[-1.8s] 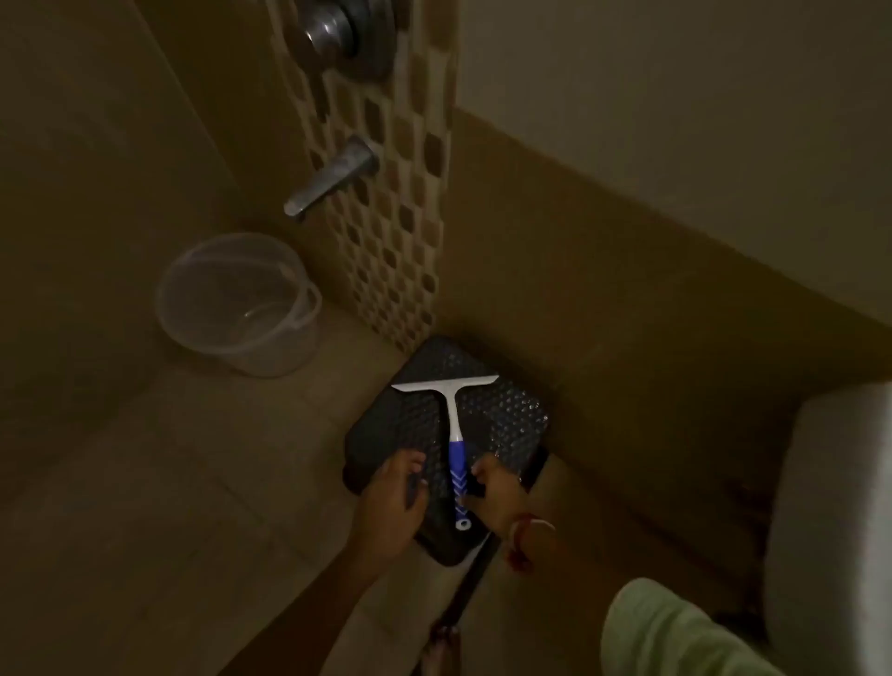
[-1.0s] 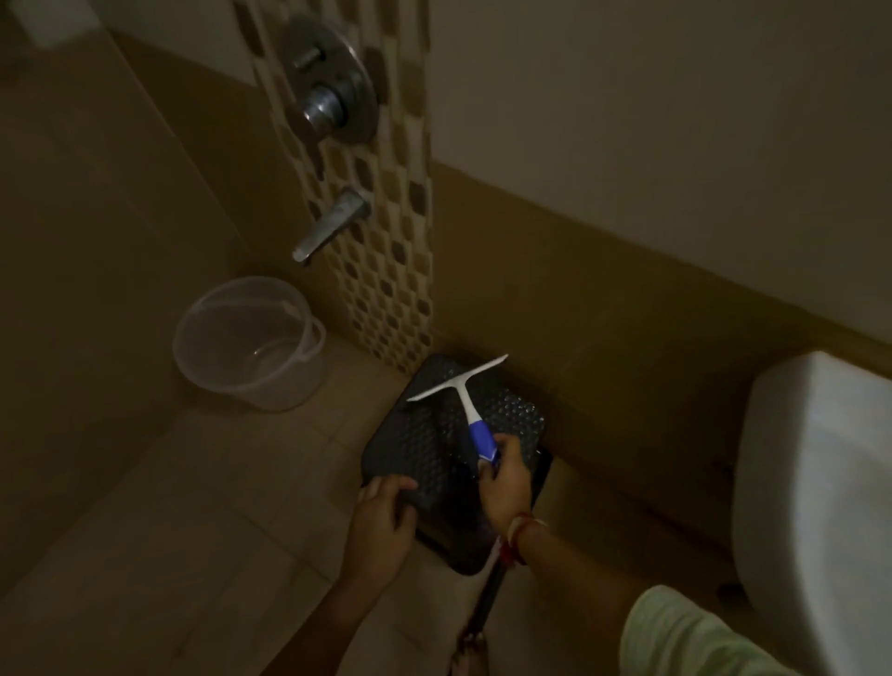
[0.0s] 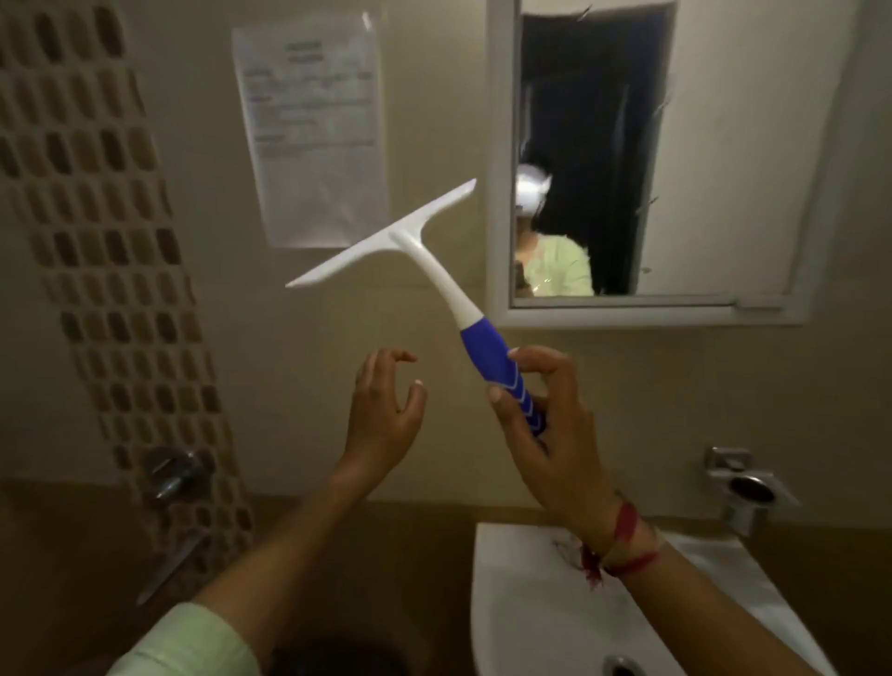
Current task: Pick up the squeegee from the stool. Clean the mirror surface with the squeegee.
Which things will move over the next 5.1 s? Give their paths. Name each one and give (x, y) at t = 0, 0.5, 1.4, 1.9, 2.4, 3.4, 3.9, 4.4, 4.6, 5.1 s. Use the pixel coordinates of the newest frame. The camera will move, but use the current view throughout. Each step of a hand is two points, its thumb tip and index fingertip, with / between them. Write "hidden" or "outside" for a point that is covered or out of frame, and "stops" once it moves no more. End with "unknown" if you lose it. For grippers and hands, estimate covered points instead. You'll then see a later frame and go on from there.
white squeegee with blue handle: (468, 316) (763, 65) outside outside outside (630, 69) (630, 80) (627, 112) (625, 120) (615, 145)
left hand: (415, 382)/(412, 359) (508, 201)/(498, 170) (503, 67)/(495, 11) (502, 75)/(479, 24) (499, 84)/(479, 34) (499, 99)/(478, 72) (494, 107)/(489, 132) (495, 108)/(490, 144) (496, 108)/(493, 149) (494, 109)/(494, 154)
right hand: (493, 389)/(505, 358) (747, 177)/(778, 110) (618, 10)/outside (620, 23)/outside (622, 57)/outside (606, 146)/(630, 103) (622, 155)/(636, 110) (623, 186)/(612, 176) (614, 196)/(588, 205) (603, 214)/(573, 227)

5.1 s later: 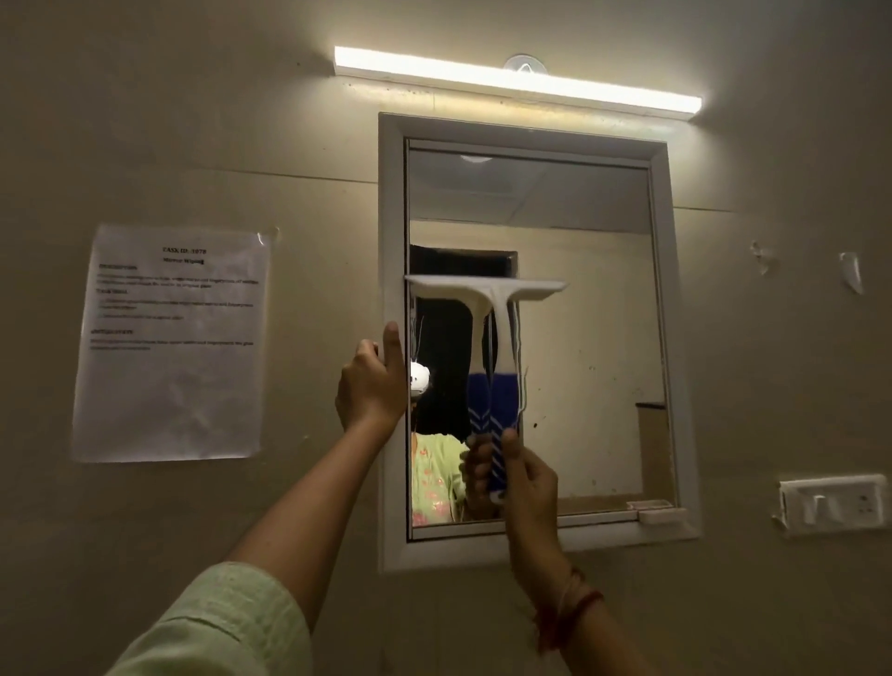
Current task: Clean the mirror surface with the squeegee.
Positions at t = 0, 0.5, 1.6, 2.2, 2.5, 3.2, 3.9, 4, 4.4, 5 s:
white squeegee with blue handle: (505, 367) (507, 353) (511, 365) (512, 413) (504, 480) (513, 459) (512, 563) (516, 559) (514, 569) (516, 593)
right hand: (503, 434)/(474, 444) (506, 426)/(477, 434) (511, 441)/(491, 458) (519, 487)/(497, 507) (504, 557)/(479, 579) (518, 534)/(495, 560) (517, 634)/(492, 657) (520, 630)/(496, 654) (516, 644)/(494, 669) (518, 668)/outside

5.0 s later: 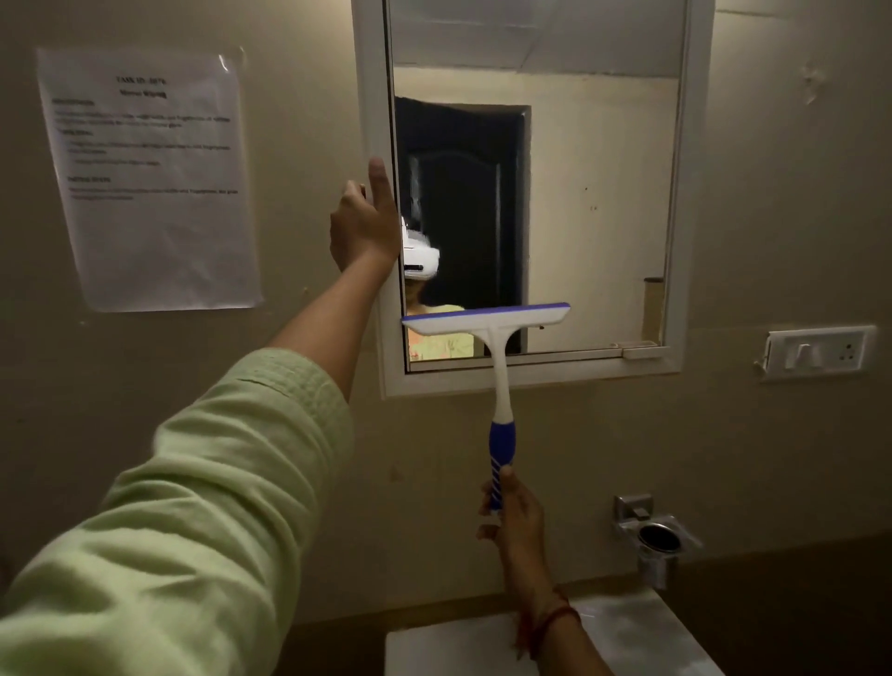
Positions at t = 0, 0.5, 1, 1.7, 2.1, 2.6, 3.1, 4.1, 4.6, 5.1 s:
white squeegee with blue handle: (503, 414) (506, 434) (502, 428) (515, 454) (595, 221) (588, 24) (573, 66) (586, 162) (587, 191) (581, 239)
right hand: (502, 466)/(482, 480) (506, 488)/(486, 505) (500, 483)/(480, 502) (520, 516)/(501, 546) (587, 308)/(555, 343) (601, 115)/(569, 156) (579, 152)/(545, 185) (586, 237)/(559, 269) (588, 266)/(562, 296) (578, 310)/(550, 335)

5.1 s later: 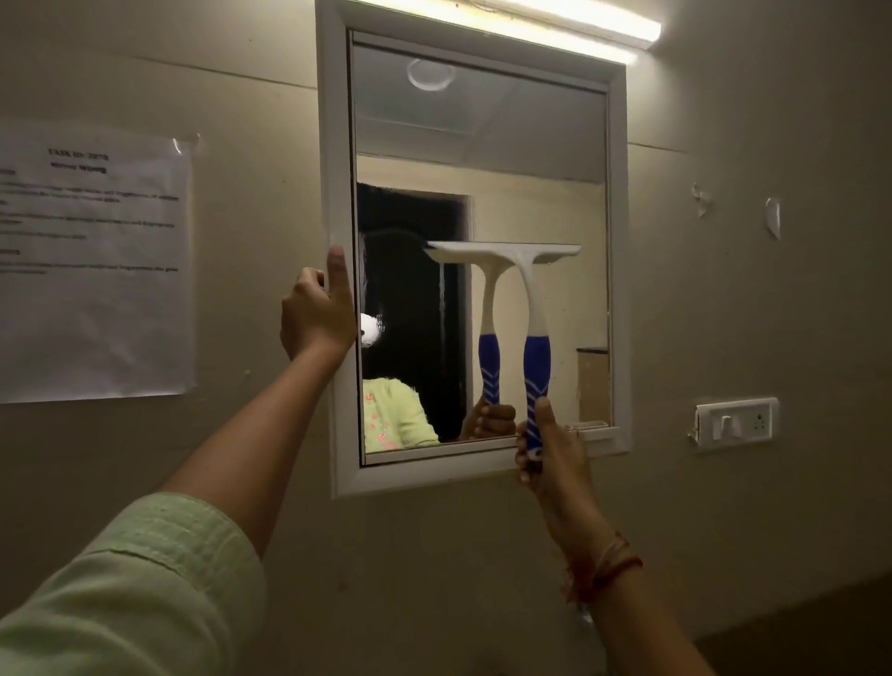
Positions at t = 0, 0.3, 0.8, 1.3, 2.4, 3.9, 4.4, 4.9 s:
white squeegee with blue handle: (538, 329) (539, 304) (540, 329) (541, 366) (544, 472) (542, 525) (566, 383) (589, 158)
right hand: (540, 398)/(512, 422) (538, 374)/(514, 401) (541, 401)/(517, 428) (541, 439)/(516, 464) (548, 541)/(525, 575) (542, 594)/(519, 635) (574, 471)/(550, 496) (603, 234)/(577, 269)

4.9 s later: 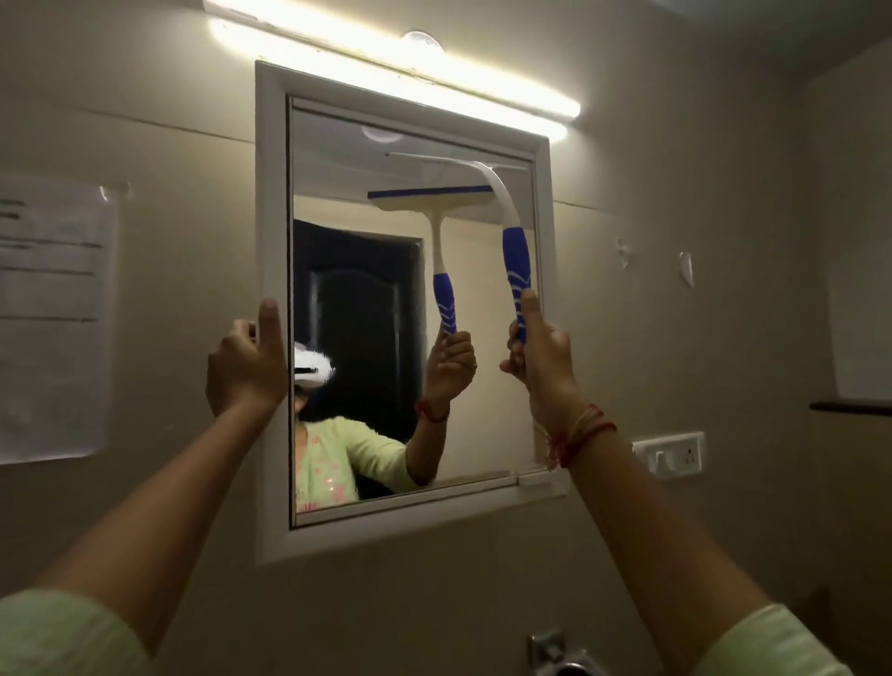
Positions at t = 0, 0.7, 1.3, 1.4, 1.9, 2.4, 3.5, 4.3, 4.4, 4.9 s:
white squeegee with blue handle: (511, 223) (514, 242) (519, 278) (522, 264) (522, 307) (520, 355) (521, 448) (523, 521) (522, 503) (528, 559)
right hand: (528, 290)/(506, 322) (523, 303)/(502, 334) (529, 339)/(512, 369) (533, 326)/(514, 355) (530, 370)/(513, 401) (525, 420)/(505, 454) (525, 521)/(506, 561) (528, 599)/(508, 645) (528, 580)/(506, 625) (535, 635)/outside

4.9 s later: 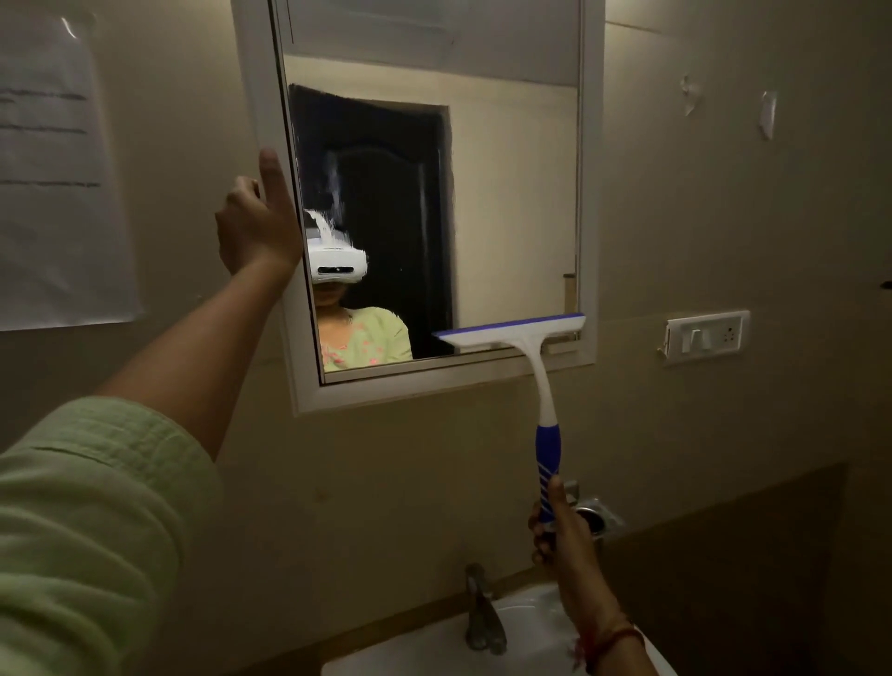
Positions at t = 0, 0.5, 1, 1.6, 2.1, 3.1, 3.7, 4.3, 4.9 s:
white squeegee with blue handle: (548, 418) (545, 435) (543, 434) (547, 437) (568, 295) outside outside (398, 49) (404, 131)
right hand: (550, 478)/(530, 514) (546, 493)/(525, 525) (546, 492)/(524, 526) (553, 500)/(533, 526) (569, 383)/(541, 378) (401, 59)/(379, 62) (414, 57)/(385, 72) (408, 134)/(367, 170) (408, 206)/(388, 243)

